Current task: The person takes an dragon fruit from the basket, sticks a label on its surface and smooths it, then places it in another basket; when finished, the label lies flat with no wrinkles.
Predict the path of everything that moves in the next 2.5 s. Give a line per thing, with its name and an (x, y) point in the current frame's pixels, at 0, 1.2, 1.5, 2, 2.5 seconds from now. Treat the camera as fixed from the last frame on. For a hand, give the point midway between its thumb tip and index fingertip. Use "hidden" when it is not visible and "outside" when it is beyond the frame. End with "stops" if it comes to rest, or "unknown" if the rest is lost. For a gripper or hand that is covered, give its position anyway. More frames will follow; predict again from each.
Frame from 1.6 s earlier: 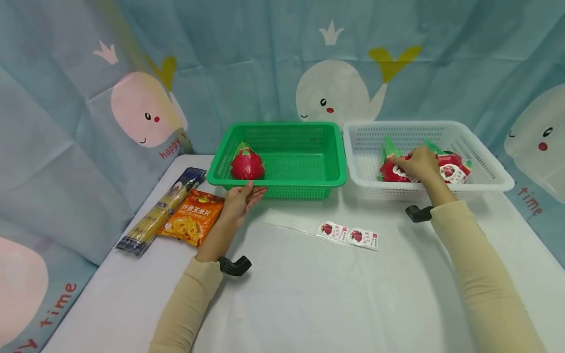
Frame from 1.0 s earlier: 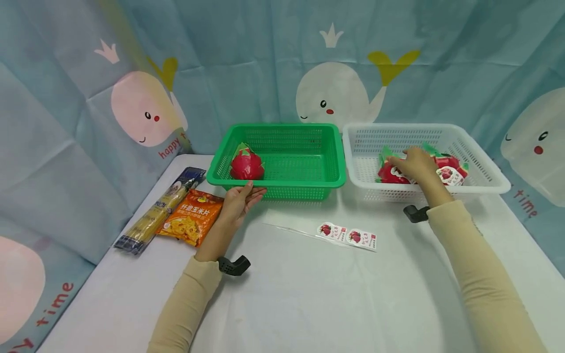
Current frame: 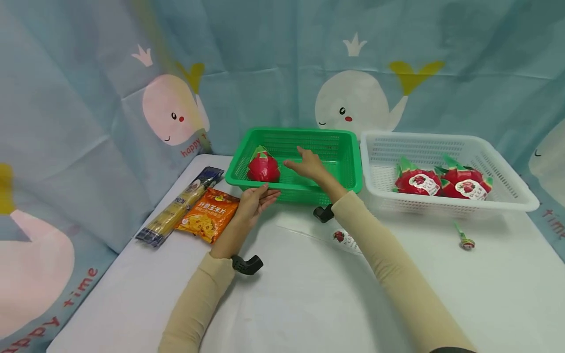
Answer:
right hand: (286, 154) (260, 161) (263, 157) (271, 157) unknown

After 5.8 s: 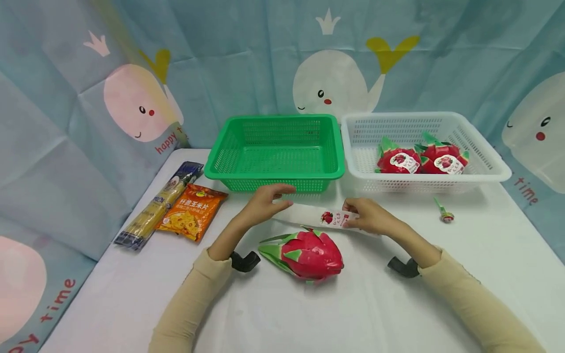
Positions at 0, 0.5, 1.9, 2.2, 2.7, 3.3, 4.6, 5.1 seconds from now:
label backing strip: (321, 217) (322, 208) (314, 208) (310, 211) (304, 211) stops
dragon fruit sticker label: (333, 218) (334, 208) (335, 202) (337, 194) (329, 199) (320, 194) (324, 251) (322, 253)
left hand: (288, 197) (301, 199) (293, 202) (288, 202) (310, 191) (304, 191) (299, 257) (312, 250)
right hand: (341, 223) (339, 211) (333, 199) (336, 190) (325, 195) (332, 193) (327, 243) (328, 246)

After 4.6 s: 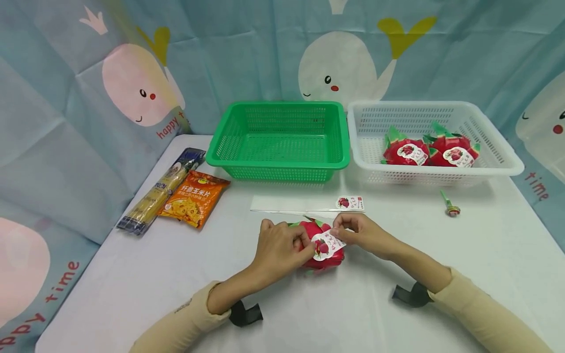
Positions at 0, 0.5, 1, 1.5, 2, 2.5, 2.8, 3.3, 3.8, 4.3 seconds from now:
red and green dragon fruit: (315, 246) (313, 246) (311, 242) (309, 240) (311, 241) (311, 242) (307, 242) (304, 245) (305, 245) (315, 239)
dragon fruit sticker label: (327, 244) (325, 246) (321, 241) (320, 237) (320, 238) (322, 241) (321, 242) (316, 244) (314, 243) (326, 233)
left hand: (301, 250) (314, 243) (310, 245) (313, 250) (308, 244) (305, 244) (292, 223) (253, 170) (248, 165) (247, 165)
right hand: (329, 236) (330, 238) (327, 242) (326, 246) (326, 247) (329, 253) (330, 244) (292, 240) (282, 246) (297, 231)

